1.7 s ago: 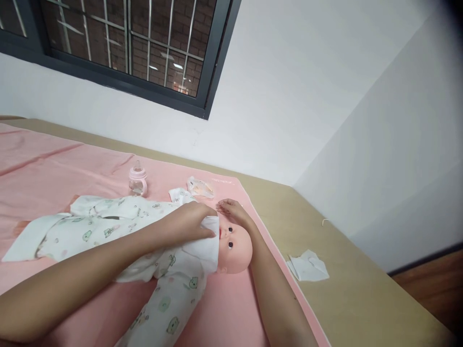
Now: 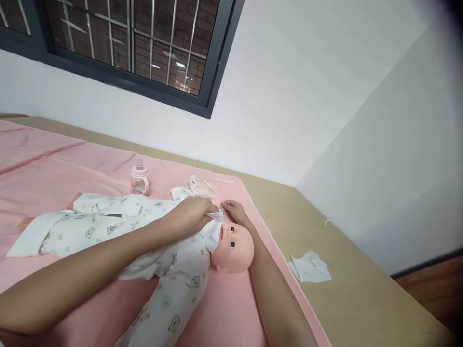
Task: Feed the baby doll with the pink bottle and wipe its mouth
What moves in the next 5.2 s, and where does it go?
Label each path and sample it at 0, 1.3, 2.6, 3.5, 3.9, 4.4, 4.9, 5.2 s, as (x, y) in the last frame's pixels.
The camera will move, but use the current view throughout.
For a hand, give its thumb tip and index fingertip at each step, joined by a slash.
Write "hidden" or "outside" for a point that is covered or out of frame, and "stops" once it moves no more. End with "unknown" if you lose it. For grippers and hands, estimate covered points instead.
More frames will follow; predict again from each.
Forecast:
white wipe: (213, 229) (211, 238) (211, 237) (216, 238) (214, 232) (206, 211) (212, 243) (212, 245)
left hand: (210, 216)/(209, 225) (206, 228)/(217, 231) (210, 225)/(204, 226) (215, 226)/(213, 232) (213, 220)/(208, 225) (208, 203)/(208, 207) (209, 234)/(205, 234) (212, 235)/(204, 233)
right hand: (222, 204)/(222, 205) (222, 204)/(222, 205) (223, 205)/(222, 205) (222, 204)/(222, 205) (222, 204)/(222, 205) (226, 190)/(223, 188) (220, 204)/(218, 203) (219, 208)/(218, 207)

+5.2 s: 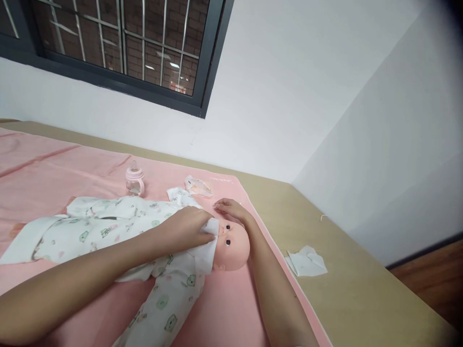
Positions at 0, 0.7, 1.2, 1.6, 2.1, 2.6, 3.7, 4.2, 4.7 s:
white wipe: (207, 243) (206, 236) (208, 232) (209, 232) (211, 235) (196, 205) (216, 192) (218, 200) (198, 178)
left hand: (207, 233)/(199, 231) (206, 222)/(198, 224) (204, 220)/(199, 223) (207, 221)/(214, 225) (209, 225)/(208, 233) (202, 197)/(205, 198) unknown
right hand: (216, 207)/(215, 206) (217, 206)/(216, 206) (217, 206)/(216, 206) (217, 206)/(216, 207) (217, 205)/(217, 206) (212, 191)/(202, 187) (225, 182)/(223, 175) (224, 192)/(220, 190) (209, 171)/(204, 168)

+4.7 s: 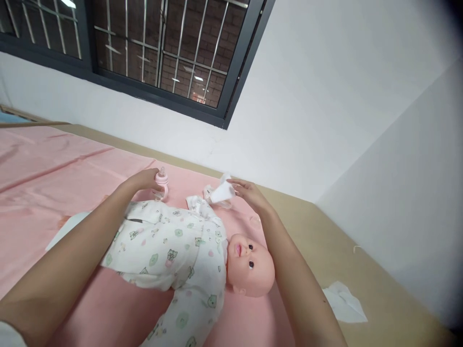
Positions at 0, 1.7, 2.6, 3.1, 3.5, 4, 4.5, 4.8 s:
pink baby bottle: (160, 184) (159, 184) (203, 191) (209, 201) (209, 205) (209, 206) (204, 206) (204, 205)
clear bottle cap: (255, 221) hidden (250, 198) (236, 199) (232, 206) (232, 208) (229, 209) (228, 208)
left hand: (161, 189)/(159, 181) (161, 190)/(160, 182) (200, 202)/(210, 184) (201, 213)/(220, 198) (203, 217)/(217, 204) (201, 216)/(226, 193) (195, 208)/(223, 195) (196, 209)/(220, 197)

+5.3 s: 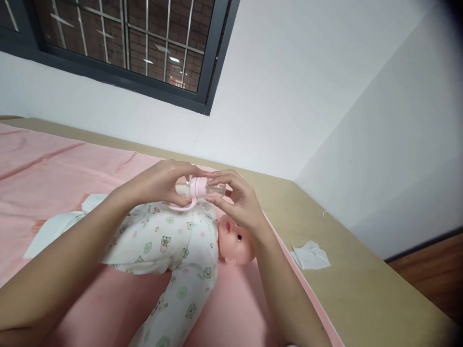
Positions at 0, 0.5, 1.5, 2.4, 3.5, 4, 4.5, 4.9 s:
pink baby bottle: (195, 188) (212, 178) (250, 198) stops
clear bottle cap: (216, 188) (235, 175) (258, 188) (258, 188) (258, 188) (261, 188) (257, 187) (256, 186)
left hand: (187, 195)/(206, 178) (205, 192)/(211, 157) (161, 181)/(155, 181) (139, 191)/(142, 195) (136, 194)/(135, 196) (136, 193)/(135, 193) (137, 196)/(134, 194) (135, 195)/(138, 195)
right hand: (208, 199)/(210, 183) (225, 182)/(240, 157) (254, 188)/(261, 180) (256, 204)/(258, 201) (275, 197)/(272, 192) (262, 187)/(261, 179) (254, 188)/(257, 178) (254, 190)/(257, 179)

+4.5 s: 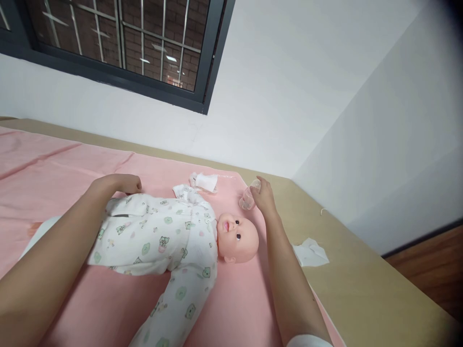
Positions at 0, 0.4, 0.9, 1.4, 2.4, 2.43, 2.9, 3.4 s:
pink baby bottle: (249, 197) (249, 197) (249, 197) (246, 194) (198, 189) (198, 189) (197, 188) (168, 175)
clear bottle cap: (255, 185) (255, 184) (255, 185) (257, 184) (218, 184) (218, 184) (218, 182) (251, 182)
left hand: (136, 197)/(132, 195) (133, 196)/(136, 195) (132, 197)/(136, 196) (135, 193)/(138, 193) (197, 200)/(207, 182) (197, 200)/(207, 181) (195, 198)/(206, 181) (165, 182)/(172, 169)
right hand: (253, 187)/(256, 177) (253, 188)/(255, 178) (253, 189)/(255, 178) (251, 186)/(256, 176) (207, 186)/(211, 173) (207, 186)/(211, 173) (206, 187)/(211, 172) (247, 183)/(252, 172)

